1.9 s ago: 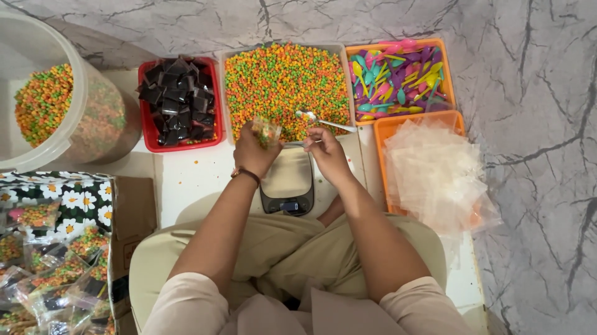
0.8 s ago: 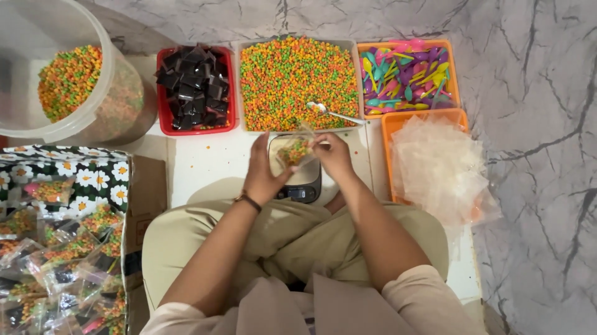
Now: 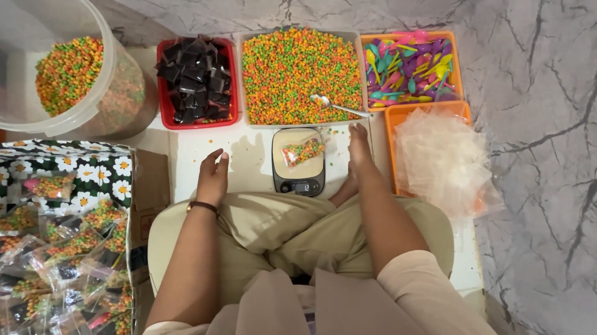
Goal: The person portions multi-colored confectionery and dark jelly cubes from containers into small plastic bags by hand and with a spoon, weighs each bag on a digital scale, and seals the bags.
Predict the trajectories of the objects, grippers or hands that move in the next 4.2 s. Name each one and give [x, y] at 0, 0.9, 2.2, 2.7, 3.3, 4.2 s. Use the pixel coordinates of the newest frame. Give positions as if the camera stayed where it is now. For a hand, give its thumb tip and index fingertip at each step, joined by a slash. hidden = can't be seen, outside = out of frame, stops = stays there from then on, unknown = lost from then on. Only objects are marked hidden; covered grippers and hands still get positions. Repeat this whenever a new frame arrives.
clear plastic candy bag: [304, 151] [288, 147] [232, 146] [235, 146] [272, 247] [310, 317]
dark jelly packet: hidden hidden [220, 79] [224, 111] [279, 240] outside
left hand: [225, 153]/[221, 151] [261, 181]/[235, 141] [244, 150]/[224, 128] [249, 161]/[223, 135] [290, 270]/[286, 214] outside/[335, 282]
right hand: [352, 123]/[361, 124] [296, 146]/[299, 145] [221, 94]/[218, 80] [235, 121]/[235, 101] [298, 248]/[295, 235] outside

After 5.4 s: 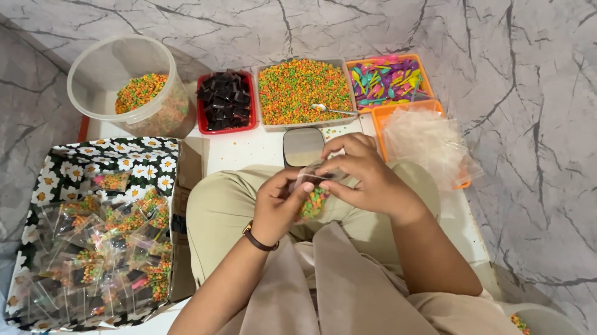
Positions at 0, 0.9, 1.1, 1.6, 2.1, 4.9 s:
clear plastic candy bag: [312, 194] [314, 200] [315, 197] [313, 199] [310, 198] [37, 179]
left hand: [310, 189]/[310, 180] [316, 189]/[318, 180] [315, 186]/[319, 179] [315, 189]/[316, 181] [313, 187]/[316, 179] [48, 186]/[50, 191]
right hand: [319, 189]/[319, 176] [325, 193]/[321, 183] [324, 189]/[325, 181] [320, 187]/[325, 184] [319, 187]/[322, 188] unknown

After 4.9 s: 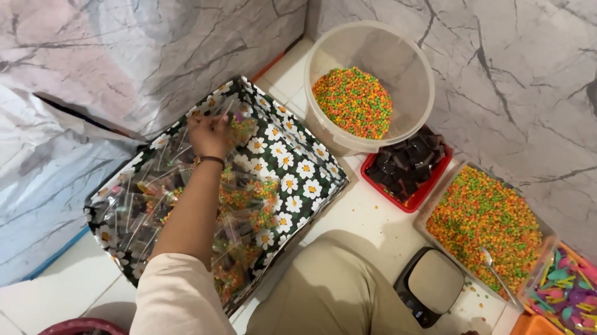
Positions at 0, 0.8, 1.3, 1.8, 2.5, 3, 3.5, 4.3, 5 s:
clear plastic candy bag: [227, 119] [224, 107] [229, 105] [247, 110] stops
left hand: [222, 117]/[220, 120] [213, 117]/[204, 110] [218, 119]/[209, 112] [331, 229]/[339, 223] [340, 255]/[342, 251] [343, 247]/[347, 244] [343, 245]/[346, 241] [342, 254]/[346, 249] outside

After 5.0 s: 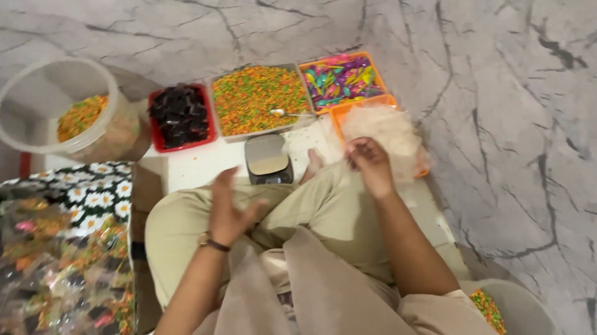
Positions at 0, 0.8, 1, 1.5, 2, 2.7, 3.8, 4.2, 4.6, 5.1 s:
clear plastic candy bag: [336, 141] [291, 206] [275, 204] [282, 207] [270, 193] [292, 187] [238, 166] [216, 148] [231, 153] [229, 156]
small pink plastic spoon: hidden hidden hidden hidden hidden hidden hidden [315, 98] [242, 149] [235, 154]
left hand: [264, 199]/[238, 167] [299, 240]/[286, 182] [292, 230]/[274, 177] [280, 197]/[287, 186] [257, 200]/[255, 168] [293, 202]/[295, 172] [238, 167]/[234, 157] [231, 160]/[206, 143] [242, 168]/[224, 142] [243, 169]/[229, 144]
right hand: [351, 150]/[352, 145] [296, 185]/[296, 176] [284, 205]/[279, 200] [289, 209]/[300, 208] [292, 204]/[299, 193] [288, 198]/[296, 191] [322, 103]/[313, 111] [317, 105]/[314, 99] [253, 158]/[246, 150] [239, 148]/[243, 142]

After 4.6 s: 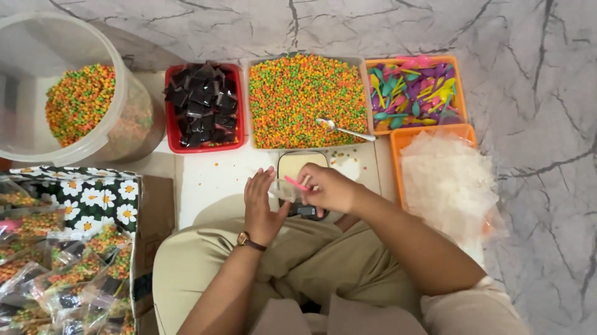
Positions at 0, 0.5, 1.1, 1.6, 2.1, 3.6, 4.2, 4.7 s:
clear plastic candy bag: [284, 191] [280, 193] [285, 187] [282, 178] [293, 137] [303, 124] stops
small pink plastic spoon: [296, 183] [287, 192] [284, 186] [286, 173] [296, 133] hidden hidden hidden
metal spoon: [344, 130] [344, 130] [341, 133] [350, 132] [340, 145] [348, 132] [337, 117] [375, 125]
left hand: [290, 201]/[276, 173] [291, 202]/[281, 176] [291, 201]/[282, 173] [292, 188]/[271, 157] [309, 144]/[283, 119] [319, 130]/[289, 111] [321, 133]/[296, 114] [319, 131]/[295, 115]
right hand: [308, 199]/[300, 184] [298, 196]/[300, 179] [353, 150]/[357, 147] [367, 127]/[360, 128] [368, 139]/[357, 142] [372, 133]/[363, 131] [371, 119]/[358, 121] [386, 116]/[378, 123]

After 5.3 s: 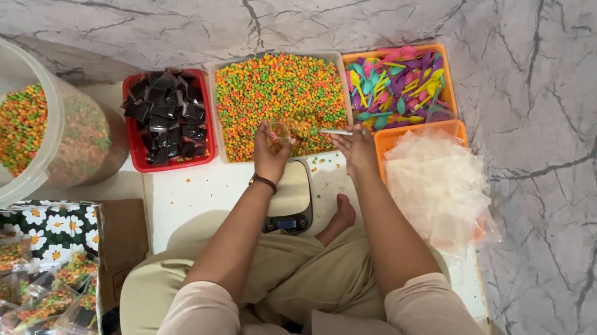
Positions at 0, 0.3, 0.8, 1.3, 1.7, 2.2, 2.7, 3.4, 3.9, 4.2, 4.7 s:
clear plastic candy bag: [278, 136] [281, 133] [279, 132] [279, 135] [280, 133] [280, 124] [279, 132] [278, 128] [271, 139] [276, 174] [274, 208]
metal spoon: [324, 131] [320, 120] [328, 117] [318, 140] [323, 120] [309, 115] [316, 137] [311, 120] [319, 134] stops
left hand: [293, 139]/[262, 122] [302, 141]/[271, 120] [297, 139]/[267, 119] [297, 140]/[266, 119] [298, 141]/[268, 118] [294, 132]/[271, 114] [292, 138]/[271, 118] [296, 137]/[270, 116] [291, 148]/[261, 122] [283, 179]/[268, 151] [300, 237]/[264, 176]
right hand: [361, 124]/[350, 127] [363, 118]/[350, 121] [348, 123]/[339, 123] [348, 133]/[338, 137] [366, 120]/[353, 123] [343, 127]/[333, 129] [343, 136]/[332, 137] [353, 127]/[341, 130] [343, 135]/[351, 126] [275, 187]/[274, 165] [278, 209]/[276, 203]

